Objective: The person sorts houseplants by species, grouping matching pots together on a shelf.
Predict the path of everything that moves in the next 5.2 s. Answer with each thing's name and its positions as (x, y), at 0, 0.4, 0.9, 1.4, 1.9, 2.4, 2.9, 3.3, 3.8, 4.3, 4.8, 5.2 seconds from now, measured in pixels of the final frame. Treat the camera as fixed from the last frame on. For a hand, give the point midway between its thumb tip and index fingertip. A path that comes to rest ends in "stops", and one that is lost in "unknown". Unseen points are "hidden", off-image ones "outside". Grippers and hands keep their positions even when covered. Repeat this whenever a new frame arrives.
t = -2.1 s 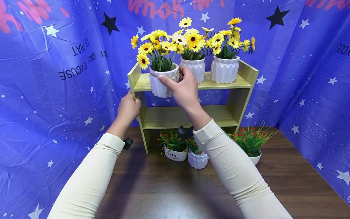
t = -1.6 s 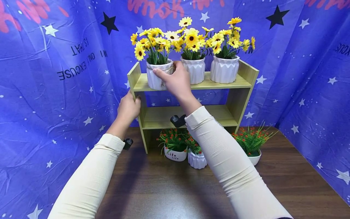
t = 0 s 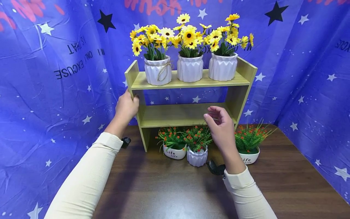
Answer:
orange-flowered grass in oval white Life pot: (247, 148) (247, 148) (247, 148) (247, 148) (247, 148) (242, 147) (243, 147) (244, 147) (248, 141) (248, 131) (239, 122) (229, 117)
right hand: (208, 111) (224, 126) (247, 139) (256, 146) (256, 151) (250, 150) (250, 151) (249, 150) (254, 144) (254, 134) (245, 125) (235, 119)

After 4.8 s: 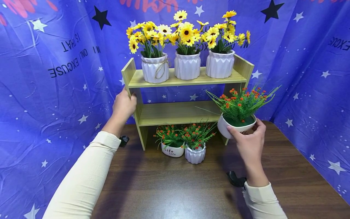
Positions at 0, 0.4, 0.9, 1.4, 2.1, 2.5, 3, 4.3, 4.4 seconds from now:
orange-flowered grass in oval white Life pot: (238, 119) (228, 114) (220, 109) (216, 107) (215, 103) (214, 102) stops
right hand: (243, 122) (233, 117) (225, 112) (221, 109) (219, 105) (219, 103) (219, 103) (225, 113) (225, 117)

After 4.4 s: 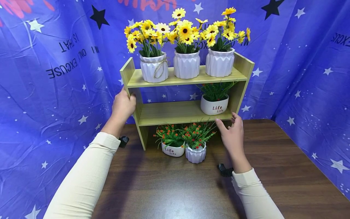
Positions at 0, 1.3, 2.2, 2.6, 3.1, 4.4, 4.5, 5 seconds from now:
orange-flowered grass in ribbed white pot: (196, 146) (196, 146) (195, 146) (196, 145) (196, 146) (200, 143) (200, 142) (205, 128)
right hand: (226, 116) (203, 148) (199, 149) (199, 149) (199, 149) (205, 146) (205, 145) (210, 133)

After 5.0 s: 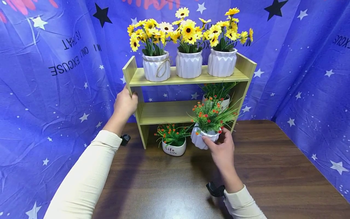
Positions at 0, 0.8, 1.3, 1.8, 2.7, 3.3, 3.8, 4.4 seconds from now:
orange-flowered grass in ribbed white pot: (207, 128) (192, 111) (188, 107) (187, 105) (187, 102) stops
right hand: (211, 133) (196, 112) (191, 108) (190, 105) (190, 102) (191, 101) (191, 101) (198, 111)

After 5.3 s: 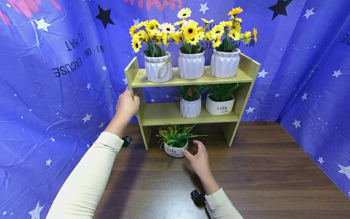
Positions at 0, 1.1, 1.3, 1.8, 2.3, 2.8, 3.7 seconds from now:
orange-flowered grass in oval white Life pot: (176, 144) (175, 144) (177, 144) (179, 146) (178, 146) (178, 140) (165, 115)
right hand: (189, 146) (182, 144) (183, 144) (186, 146) (186, 146) (186, 142) (173, 115)

